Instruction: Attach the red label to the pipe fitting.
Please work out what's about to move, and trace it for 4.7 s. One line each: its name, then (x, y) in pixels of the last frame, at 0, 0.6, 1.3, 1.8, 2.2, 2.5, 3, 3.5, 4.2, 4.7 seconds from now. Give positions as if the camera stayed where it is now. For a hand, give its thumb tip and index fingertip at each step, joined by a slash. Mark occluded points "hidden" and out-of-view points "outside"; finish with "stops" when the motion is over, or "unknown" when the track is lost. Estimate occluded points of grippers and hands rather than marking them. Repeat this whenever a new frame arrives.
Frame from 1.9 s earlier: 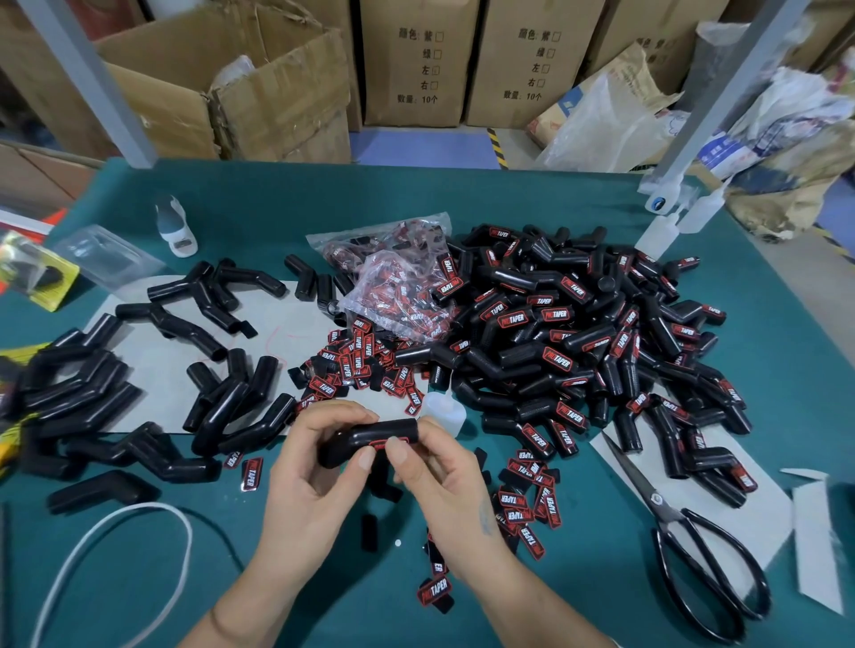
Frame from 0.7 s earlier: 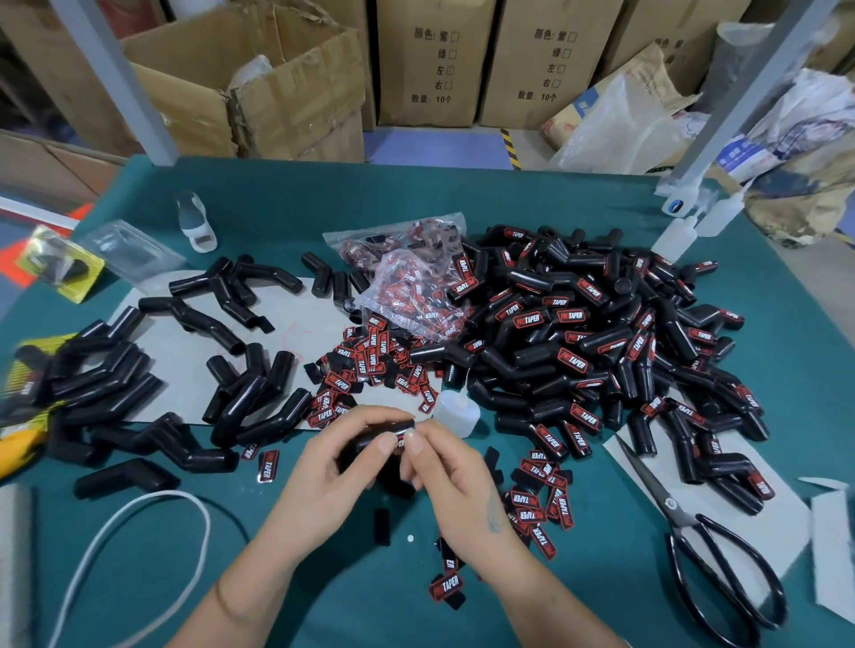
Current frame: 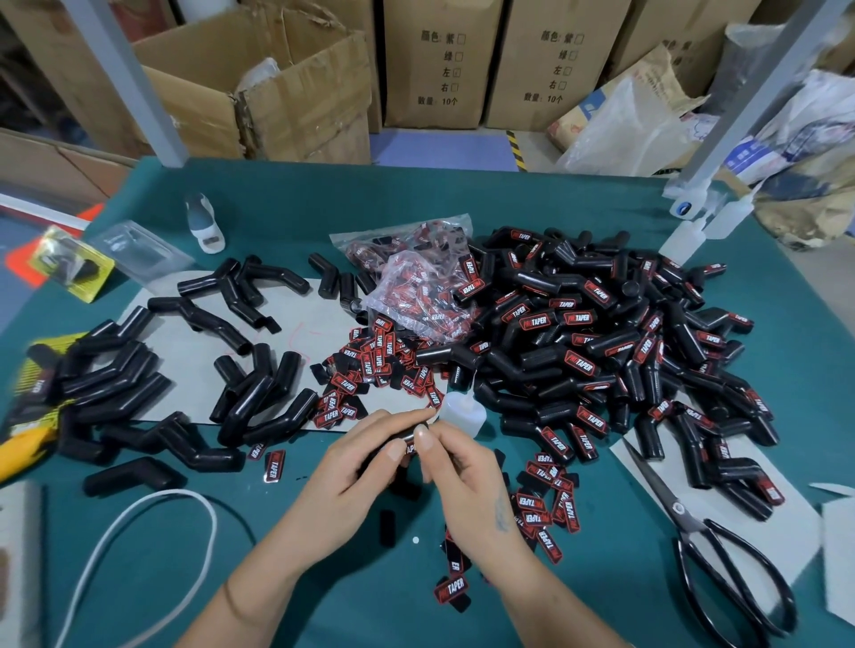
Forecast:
black bent pipe fitting with red label: (387, 442) (388, 451) (384, 462) (384, 463) (384, 463) (385, 462) (383, 460) (384, 458) (383, 458) (382, 445)
left hand: (404, 432)/(428, 406) (396, 432)/(429, 412) (397, 434)/(429, 422) (395, 433)/(426, 420) (397, 435)/(429, 422) (397, 435)/(428, 423) (397, 433)/(426, 420) (396, 430)/(426, 419) (395, 428)/(426, 418) (396, 441)/(425, 411)
right hand: (418, 425)/(416, 468) (415, 432)/(422, 481) (406, 441)/(413, 483) (404, 442)/(416, 483) (396, 452)/(409, 482) (394, 453)/(408, 485) (395, 455)/(395, 461) (400, 452)/(393, 461) (401, 455)/(401, 478) (408, 441)/(416, 472)

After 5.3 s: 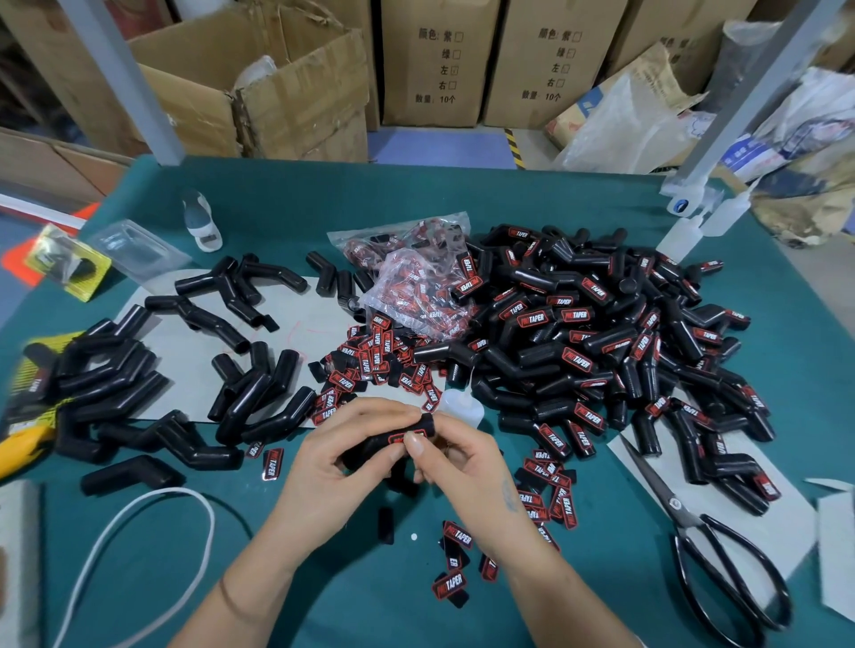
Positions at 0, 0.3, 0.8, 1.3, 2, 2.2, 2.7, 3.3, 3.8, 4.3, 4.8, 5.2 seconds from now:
left hand: (404, 441)/(413, 410) (398, 439)/(413, 412) (391, 433)/(414, 408) (391, 434)/(413, 412) (389, 430)/(412, 399) (393, 435)/(398, 408) (383, 429)/(390, 417) (383, 432)/(389, 419) (381, 431)/(389, 418) (379, 427)/(388, 415) (384, 426)/(392, 415) (391, 427)/(400, 418)
right hand: (409, 432)/(396, 437) (411, 434)/(394, 436) (414, 430)/(397, 441) (405, 435)/(391, 428) (415, 427)/(408, 459) (421, 416)/(416, 460) (424, 416)/(412, 464) (420, 419)/(405, 457) (415, 429)/(391, 441) (414, 428)/(394, 444) (415, 429)/(399, 449) (410, 441)/(395, 453)

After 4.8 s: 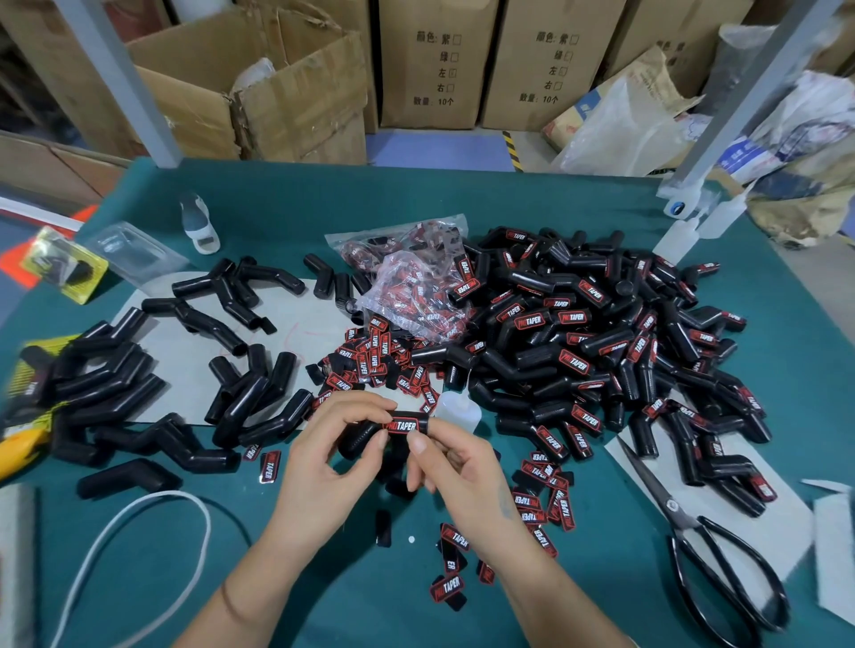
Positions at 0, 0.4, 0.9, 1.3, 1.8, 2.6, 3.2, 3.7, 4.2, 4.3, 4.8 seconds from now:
left hand: (381, 428)/(389, 418) (389, 429)/(397, 421) (393, 436)/(398, 427) (389, 431)/(393, 423) (381, 430)/(384, 420) (391, 443)/(390, 419) (391, 440)/(391, 414) (392, 440)/(397, 427) (393, 444)/(407, 424) (392, 443)/(413, 427) (394, 436)/(404, 423)
right hand: (412, 431)/(397, 451) (407, 443)/(392, 456) (399, 452)/(385, 457) (411, 443)/(389, 446) (413, 437)/(395, 443) (402, 440)/(393, 426) (417, 431)/(400, 440) (417, 428)/(397, 434) (407, 439)/(397, 436) (413, 436)/(395, 428) (413, 440)/(395, 456)

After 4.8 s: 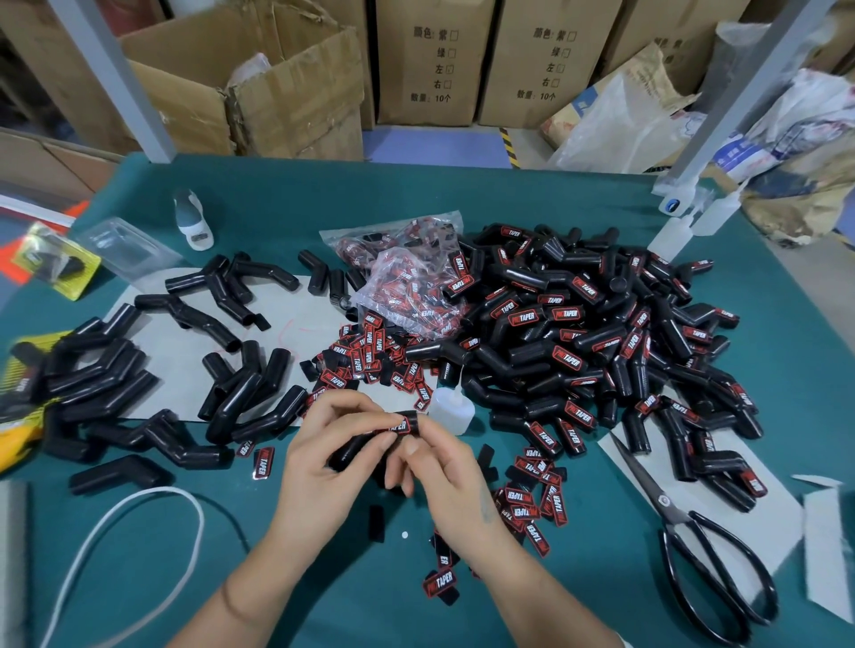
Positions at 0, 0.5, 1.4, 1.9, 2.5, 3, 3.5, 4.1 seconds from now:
black bent pipe fitting with red label: (371, 433) (361, 431) (370, 431) (374, 433) (378, 431) (379, 426) (391, 438) (381, 433)
left hand: (388, 432)/(397, 419) (383, 431)/(385, 425) (378, 430)/(382, 418) (386, 444)/(361, 400) (389, 440)/(365, 400) (385, 435)/(380, 402) (389, 447)/(397, 419) (388, 439)/(391, 417)
right hand: (406, 436)/(388, 452) (389, 466)/(388, 479) (405, 435)/(389, 465) (399, 436)/(384, 437) (408, 427)/(389, 438) (414, 422)/(394, 449) (404, 433)/(394, 440) (419, 421)/(393, 442)

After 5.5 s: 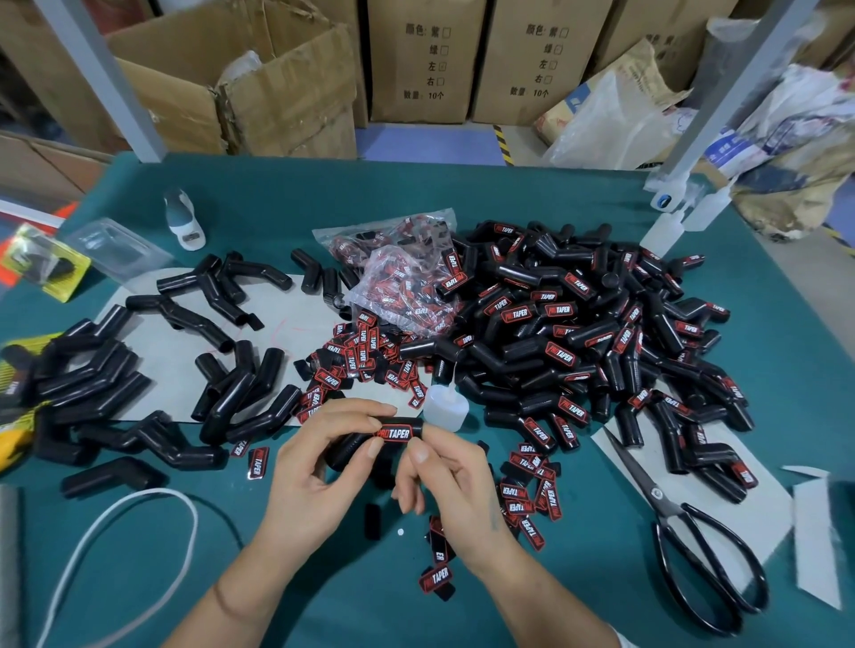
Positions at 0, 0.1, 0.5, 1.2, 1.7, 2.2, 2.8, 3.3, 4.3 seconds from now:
left hand: (377, 429)/(380, 417) (377, 430)/(380, 419) (374, 432)/(379, 420) (375, 433)/(377, 412) (378, 441)/(357, 410) (380, 444)/(363, 410) (378, 440)/(379, 412) (383, 443)/(383, 417) (382, 434)/(381, 422)
right hand: (412, 435)/(405, 479) (412, 436)/(405, 479) (413, 436)/(405, 483) (415, 430)/(400, 480) (391, 445)/(378, 439) (398, 437)/(380, 434) (401, 427)/(382, 439) (397, 435)/(381, 440) (393, 431)/(377, 447)

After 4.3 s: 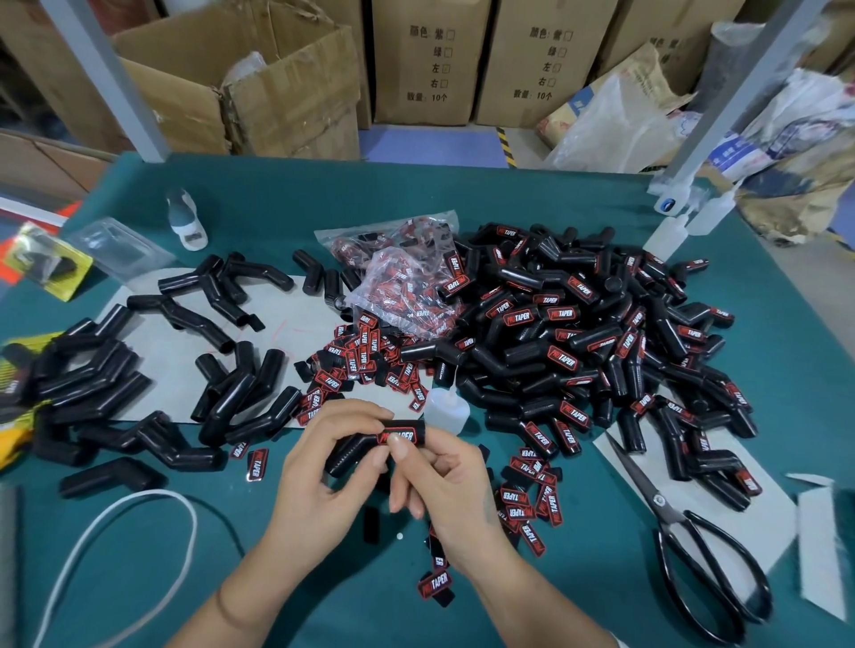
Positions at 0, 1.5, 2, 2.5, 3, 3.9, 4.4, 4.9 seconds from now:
black bent pipe fitting with red label: (371, 440) (329, 408) (370, 444) (375, 435) (382, 419) (381, 424) (382, 425) (385, 431)
left hand: (382, 438)/(381, 425) (334, 416)/(324, 383) (364, 449)/(365, 407) (380, 447)/(389, 408) (362, 431)/(373, 393) (367, 432)/(373, 395) (372, 443)/(382, 401) (373, 442)/(370, 423)
right hand: (393, 435)/(377, 450) (406, 435)/(399, 438) (385, 455)/(391, 438) (381, 458)/(401, 426) (380, 457)/(399, 407) (373, 463)/(395, 415) (375, 463)/(396, 416) (388, 444)/(398, 403)

